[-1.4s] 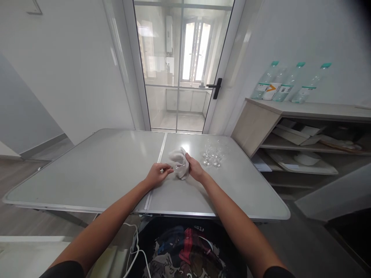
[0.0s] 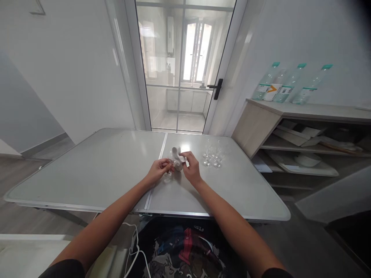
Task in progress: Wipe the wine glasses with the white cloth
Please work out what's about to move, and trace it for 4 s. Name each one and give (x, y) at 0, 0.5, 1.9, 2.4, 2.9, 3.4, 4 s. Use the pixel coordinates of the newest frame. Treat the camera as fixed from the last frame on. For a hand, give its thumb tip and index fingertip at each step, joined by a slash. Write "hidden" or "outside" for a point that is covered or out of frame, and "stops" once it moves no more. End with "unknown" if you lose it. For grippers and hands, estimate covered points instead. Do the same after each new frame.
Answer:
white cloth: (179, 158) (172, 163) (171, 178) (170, 176) (181, 160) (179, 167) (187, 164)
clear wine glass: (170, 169) (168, 166) (168, 164) stops
left hand: (173, 166)/(173, 168) (169, 166)/(172, 160) (169, 165)/(170, 157) (169, 166)/(170, 157) (171, 169)/(170, 156) (172, 171)/(171, 157) (173, 167)/(171, 154)
right hand: (183, 162)/(178, 158) (176, 170)/(171, 168) (172, 166)/(173, 169) (173, 166)/(174, 169) (181, 157)/(180, 157) (179, 164)/(179, 162) (183, 158)/(185, 164)

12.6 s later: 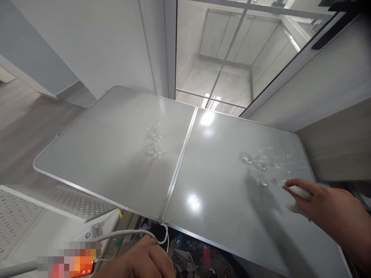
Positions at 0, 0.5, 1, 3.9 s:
white cloth: (300, 195) (238, 183) (187, 147) hidden
clear wine glass: (272, 181) (221, 166) (184, 141) (167, 138)
right hand: (293, 198)/(287, 190) (246, 185)/(229, 178) (195, 150)/(184, 149) unknown

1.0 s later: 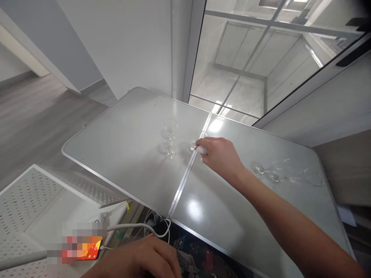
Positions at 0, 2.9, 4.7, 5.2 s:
white cloth: (201, 149) hidden (363, 224) (313, 188)
clear wine glass: (198, 144) (180, 138) stops
smartphone: (81, 248) (82, 249) hidden (74, 254)
left hand: outside (101, 237)/(78, 255) unknown

